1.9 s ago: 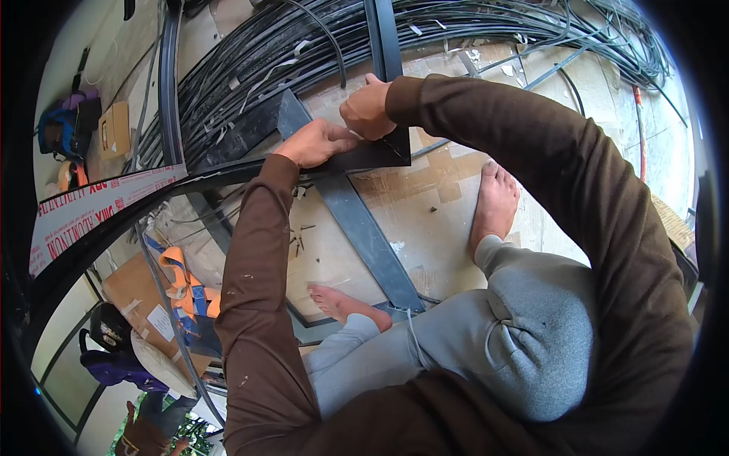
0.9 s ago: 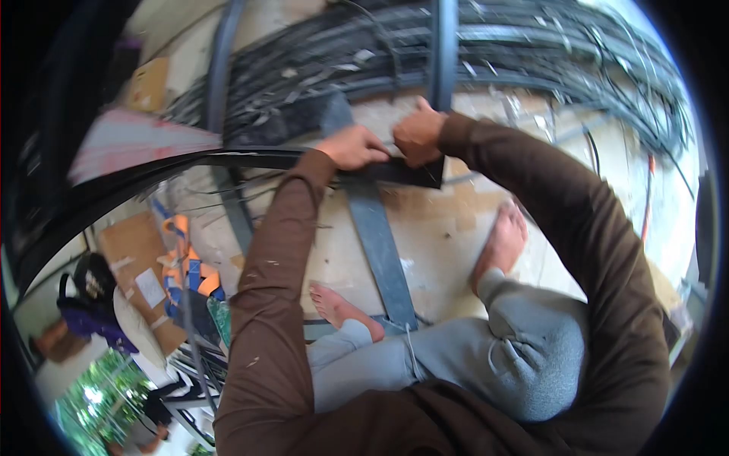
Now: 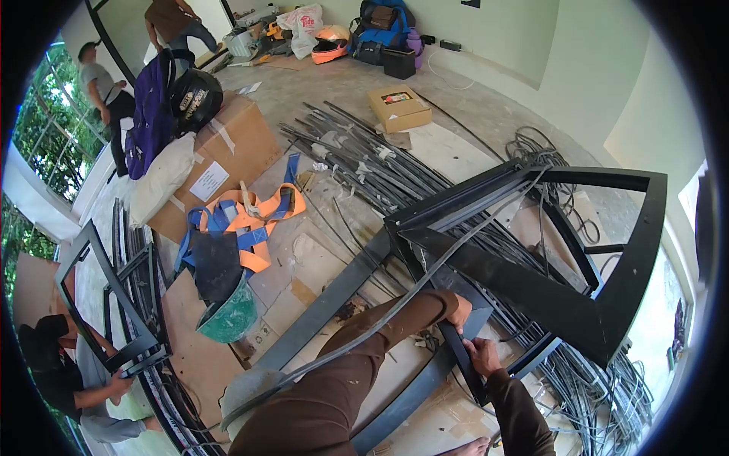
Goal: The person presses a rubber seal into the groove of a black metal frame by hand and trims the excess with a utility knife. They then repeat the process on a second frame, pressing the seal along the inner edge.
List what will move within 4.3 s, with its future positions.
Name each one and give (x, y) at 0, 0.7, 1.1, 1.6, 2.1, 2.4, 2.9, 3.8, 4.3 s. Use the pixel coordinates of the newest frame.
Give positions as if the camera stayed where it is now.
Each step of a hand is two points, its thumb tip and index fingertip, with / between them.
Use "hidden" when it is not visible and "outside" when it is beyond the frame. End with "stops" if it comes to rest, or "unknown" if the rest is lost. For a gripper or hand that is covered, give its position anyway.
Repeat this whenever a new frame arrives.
left hand: (458, 335)/(456, 328) (462, 340)/(456, 328) (464, 345)/(464, 330) (476, 364)/(482, 347) (480, 374)/(479, 364) (481, 374)/(480, 370) (489, 384)/(488, 382) (485, 379)/(479, 371) (487, 384)/(478, 373)
right hand: (465, 342)/(471, 352) (469, 349)/(471, 356) (478, 366)/(481, 366) (489, 380)/(490, 378) (494, 384)/(494, 383) (495, 383)/(496, 381) (494, 389)/(496, 382) stops

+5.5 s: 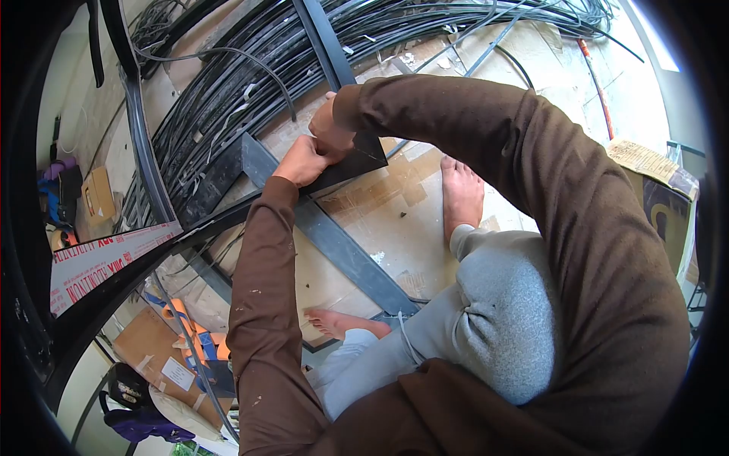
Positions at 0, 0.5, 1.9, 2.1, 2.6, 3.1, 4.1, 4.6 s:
left hand: (342, 155)/(339, 154) (343, 157)/(341, 156) (342, 159)/(336, 161) (335, 156)/(337, 155) (338, 158)/(338, 154) (333, 160)/(326, 161) (313, 177)/(308, 159) (326, 164)/(320, 152)
right hand: (352, 146)/(338, 142) (351, 152)/(340, 141) (354, 148)/(344, 133) (354, 144)/(344, 133) (356, 145)/(345, 139) (346, 151)/(354, 142) (340, 160)/(344, 152) (343, 146)/(351, 144)

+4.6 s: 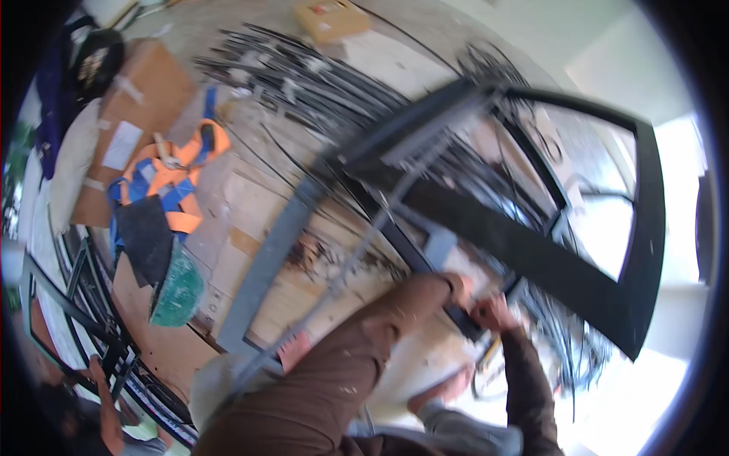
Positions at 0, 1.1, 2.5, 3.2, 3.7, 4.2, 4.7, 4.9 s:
left hand: (462, 309)/(461, 296) (469, 315)/(466, 310) (473, 320)/(465, 315) (594, 382)/(565, 388) (633, 427)/(590, 451) unknown
right hand: (475, 313)/(475, 316) (480, 310)/(481, 308) (481, 326)/(477, 321) (512, 339)/(513, 336) (518, 329)/(519, 328) (519, 342)/(517, 345) (506, 351)/(511, 354) (519, 344)/(521, 346)

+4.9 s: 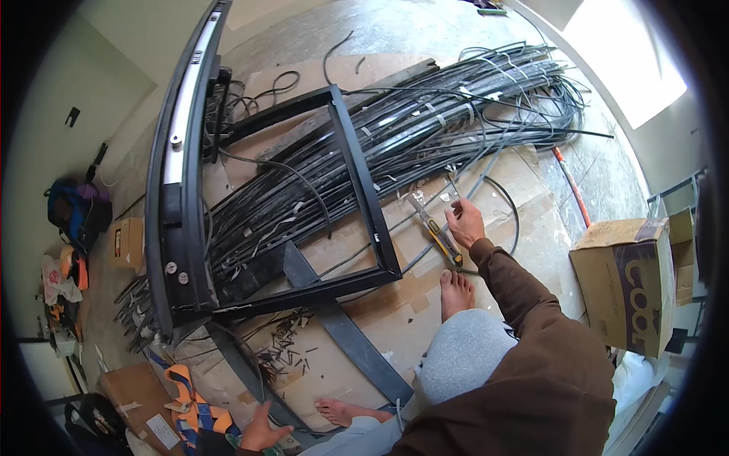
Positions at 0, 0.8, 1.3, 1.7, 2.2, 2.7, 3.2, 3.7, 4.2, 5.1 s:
black metal window frame with hinged sash: (205, 256) (207, 234) (228, 243) (243, 245) (333, 228) (309, 199) (298, 241) (284, 224) (284, 229) (317, 243)
long black rubber seal strip: (225, 363) (225, 363) (225, 363) (225, 363) (225, 363) (225, 363) (232, 307) (324, 328) (136, 392) (195, 294)
left hand: (293, 432)/(266, 405) (213, 315)/(209, 303) (215, 308)/(194, 287) (230, 311)/(202, 293) (328, 314)/(275, 297) (410, 190)/(344, 179) (246, 263)/(239, 270) (342, 355)/(335, 359) (79, 372)/(86, 368) (232, 357)/(230, 382)
right hand: (446, 211)/(453, 207) (365, 244)/(378, 210) (377, 244)/(379, 219) (390, 234)/(387, 205) (435, 187)/(428, 176) (444, 154)/(443, 134) (380, 287)/(360, 234) (350, 282)/(341, 248) (363, 272)/(347, 241) (418, 266)/(397, 235)

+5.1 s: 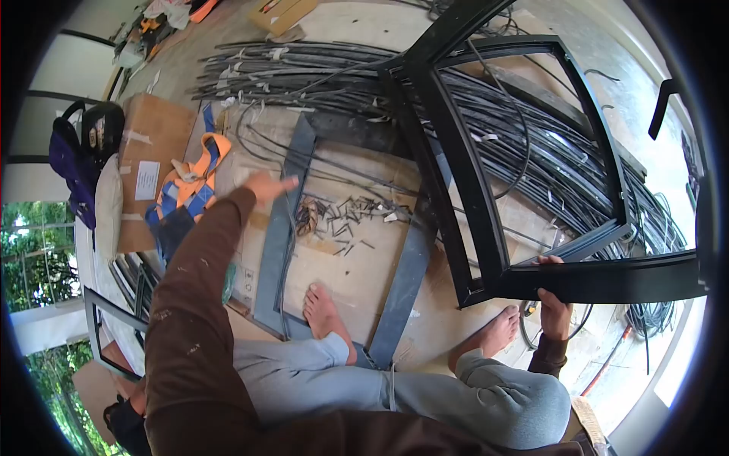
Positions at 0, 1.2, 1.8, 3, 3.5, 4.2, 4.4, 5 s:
black metal window frame with hinged sash: (518, 194) (510, 190) (500, 183) (543, 187) (554, 146) stops
long black rubber seal strip: (268, 142) (268, 142) (268, 142) (272, 171) (299, 184) (393, 211) (415, 305) (366, 267)
left hand: (296, 181)/(266, 199) (405, 97)/(390, 105) (409, 145)/(395, 156) (314, 130)/(312, 117) (330, 154)/(336, 163) (290, 69)/(299, 69) (341, 260)/(341, 223) (342, 317)/(336, 309)
right hand: (542, 295)/(552, 257) (611, 264)/(615, 259) (655, 241)/(650, 232) (665, 237)/(657, 234) (662, 269)/(658, 258) (417, 256)/(420, 271) (436, 246)/(434, 262) (354, 187)/(358, 198)

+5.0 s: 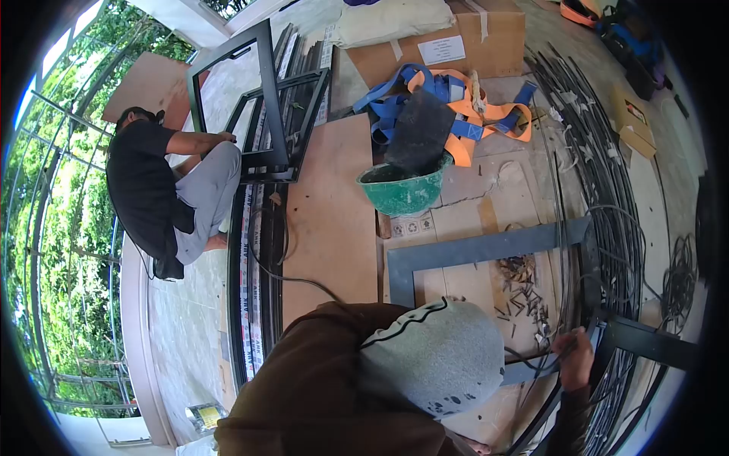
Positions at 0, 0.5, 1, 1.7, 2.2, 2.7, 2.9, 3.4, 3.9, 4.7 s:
long black rubber seal strip: (518, 359) (518, 342) hidden hidden (536, 392) (550, 394) (603, 417) outside (525, 408) (629, 410)
left hand: (447, 345)/(446, 333) (501, 252)/(500, 237) (504, 257)/(507, 230) (496, 255)/(494, 250) (509, 243)/(505, 238) (516, 242)/(510, 237) (519, 245)/(514, 239) (525, 248)/(518, 242) (521, 238)/(513, 231) (596, 362)/(589, 362)
right hand: (580, 331)/(572, 336) (536, 356)/(557, 342) unknown

